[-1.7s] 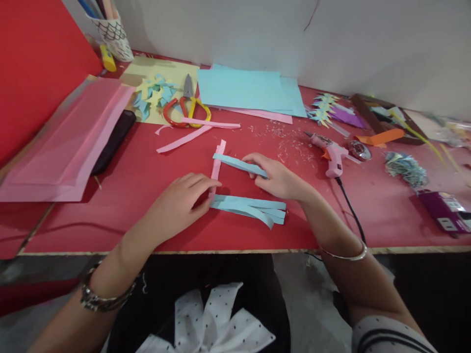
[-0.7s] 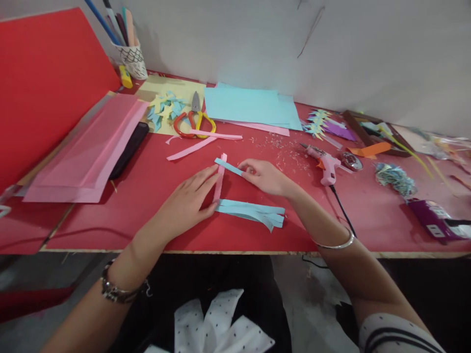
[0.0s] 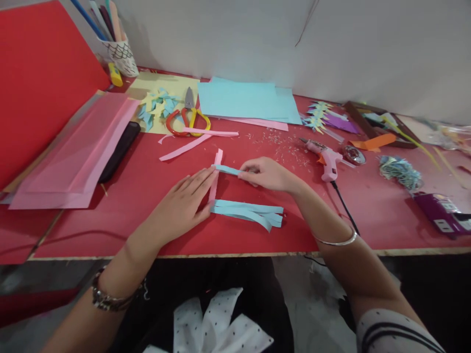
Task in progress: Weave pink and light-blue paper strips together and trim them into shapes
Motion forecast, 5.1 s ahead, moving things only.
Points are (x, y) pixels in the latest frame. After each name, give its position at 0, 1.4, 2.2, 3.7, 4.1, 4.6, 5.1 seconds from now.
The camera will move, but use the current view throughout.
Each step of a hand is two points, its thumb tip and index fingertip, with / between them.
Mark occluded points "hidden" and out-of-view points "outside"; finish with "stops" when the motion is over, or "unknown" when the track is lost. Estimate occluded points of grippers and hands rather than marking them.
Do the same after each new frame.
folded light-blue paper strip: (234, 172) (238, 190) (243, 202) hidden hidden hidden hidden
bunch of light-blue paper strips: (249, 213) (249, 213) (249, 213) (235, 201) (235, 201) (245, 198) (252, 197)
folded pink paper strip: (216, 174) (218, 172) (222, 169) (215, 162) (215, 167) stops
left hand: (210, 200)/(218, 172) (212, 199)/(219, 180) (204, 204)/(226, 190) (218, 198)/(222, 180) (218, 217)/(223, 206) (218, 203)/(220, 197) (230, 201)/(218, 196)
right hand: (239, 175)/(241, 182) (245, 191)/(253, 200) (247, 201)/(262, 206) (240, 220)/(232, 191) (241, 221)/(232, 192) (255, 195)/(251, 187) (268, 182)/(256, 182)

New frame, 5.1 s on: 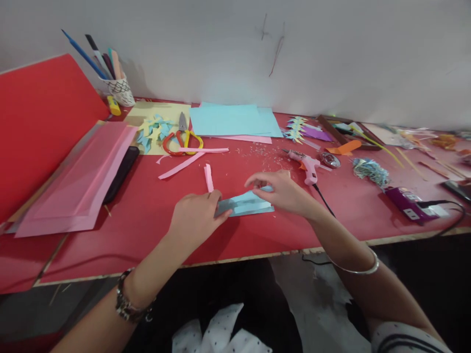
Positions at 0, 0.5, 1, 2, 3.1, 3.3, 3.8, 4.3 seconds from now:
bunch of light-blue paper strips: (244, 204) (243, 206) (241, 207) (236, 208) (240, 204) (240, 204) (225, 201) (224, 203)
left hand: (226, 210)/(214, 206) (220, 200)/(214, 207) (216, 196)/(209, 205) (216, 196)/(209, 203) (220, 198)/(211, 207) (219, 198)/(210, 209) (221, 199)/(211, 204) (229, 205)/(215, 211)
right hand: (257, 189)/(247, 190) (238, 190)/(229, 188) (248, 210)/(244, 203) (238, 211)/(236, 207) (241, 201)/(234, 176) (252, 210)/(242, 187) (230, 208)/(223, 190) (226, 200)/(217, 194)

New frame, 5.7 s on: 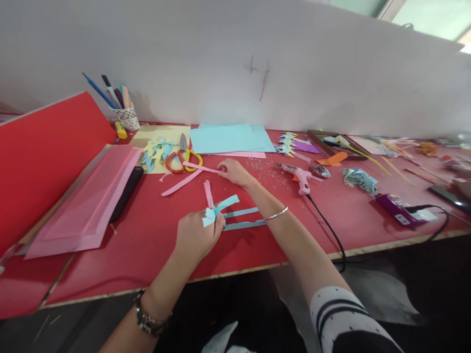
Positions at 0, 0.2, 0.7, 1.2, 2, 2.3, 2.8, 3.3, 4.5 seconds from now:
bunch of light-blue paper strips: (228, 214) (228, 214) (227, 214) (229, 213) (227, 213) (227, 214) (226, 214) (244, 213) (237, 220)
folded pink paper strip: (203, 168) (205, 166) (211, 168) (233, 172) (235, 240) (233, 247) (232, 240) stops
left hand: (215, 213)/(209, 227) (215, 212)/(208, 226) (215, 212)/(208, 222) (215, 211)/(207, 222) (217, 209)/(206, 224) (217, 208)/(207, 219) (217, 208)/(210, 215) (225, 218)/(218, 212) (225, 226)/(220, 217)
right hand: (219, 174)/(217, 171) (219, 174)/(218, 174) (225, 170)/(220, 173) (236, 172)/(235, 174) (238, 237)/(228, 244) (235, 238)/(223, 244) (243, 234)/(223, 236) (250, 224)/(245, 211) (245, 218)/(240, 216)

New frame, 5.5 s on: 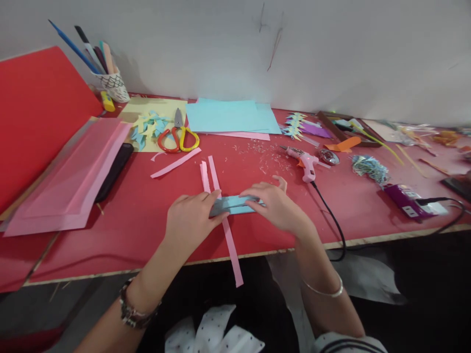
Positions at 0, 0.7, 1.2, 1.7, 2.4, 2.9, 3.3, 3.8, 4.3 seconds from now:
folded pink paper strip: (226, 227) (226, 227) (225, 226) (221, 238) (221, 228) (216, 193) (218, 181) (212, 179) (213, 181)
left hand: (223, 210)/(217, 194) (209, 200)/(209, 196) (206, 196)/(208, 195) (206, 196)/(210, 195) (207, 196)/(201, 208) (208, 196)/(209, 200) (205, 198)/(206, 201) (207, 197)/(206, 199) (215, 215)/(219, 210)
right hand: (248, 198)/(239, 202) (249, 203)/(231, 195) (231, 254)/(222, 245) (222, 270)/(211, 266) (222, 213)/(219, 220) (221, 208)/(219, 215) (219, 206)/(222, 202) (220, 217)/(219, 210) (254, 201)/(265, 185)

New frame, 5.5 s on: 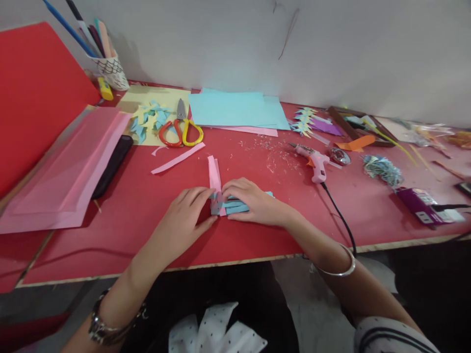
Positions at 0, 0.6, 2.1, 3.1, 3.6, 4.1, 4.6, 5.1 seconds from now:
left hand: (213, 213)/(214, 194) (213, 213)/(219, 198) (210, 210)/(215, 213) (209, 214)/(214, 216) (206, 233)/(218, 218) (198, 246)/(217, 213) (198, 231)/(214, 203) (174, 163)/(171, 167)
right hand: (227, 217)/(224, 206) (226, 215)/(222, 205) (218, 215)/(219, 203) (225, 217)/(221, 210) (231, 213)/(228, 200) (240, 207)/(231, 200) (240, 211)/(232, 196) (240, 202)/(236, 184)

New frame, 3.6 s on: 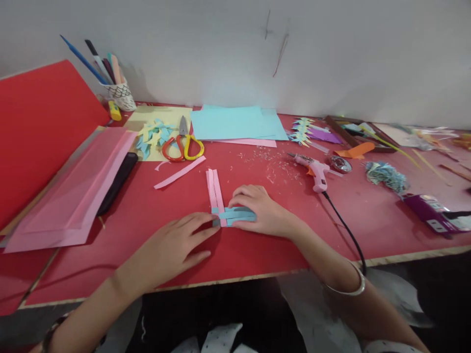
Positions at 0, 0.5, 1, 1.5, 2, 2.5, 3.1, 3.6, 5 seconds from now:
bunch of light-blue paper strips: (239, 216) (240, 216) (241, 215) (242, 214) (244, 214) (243, 215) (246, 220) (249, 217) (247, 213)
left hand: (207, 248)/(219, 231) (199, 262)/(218, 226) (199, 245)/(214, 216) (176, 177)/(173, 181) (219, 216)/(222, 220) (228, 229)/(221, 225) (224, 224)/(220, 224) (223, 229)/(219, 224) (223, 208)/(214, 224)
right hand: (232, 226)/(229, 213) (241, 219)/(232, 212) (240, 223)/(233, 208) (241, 215)/(236, 196) (245, 225)/(244, 214) (256, 209)/(252, 215) (260, 230)/(254, 229) (263, 221)/(259, 212) (262, 221)/(256, 215)

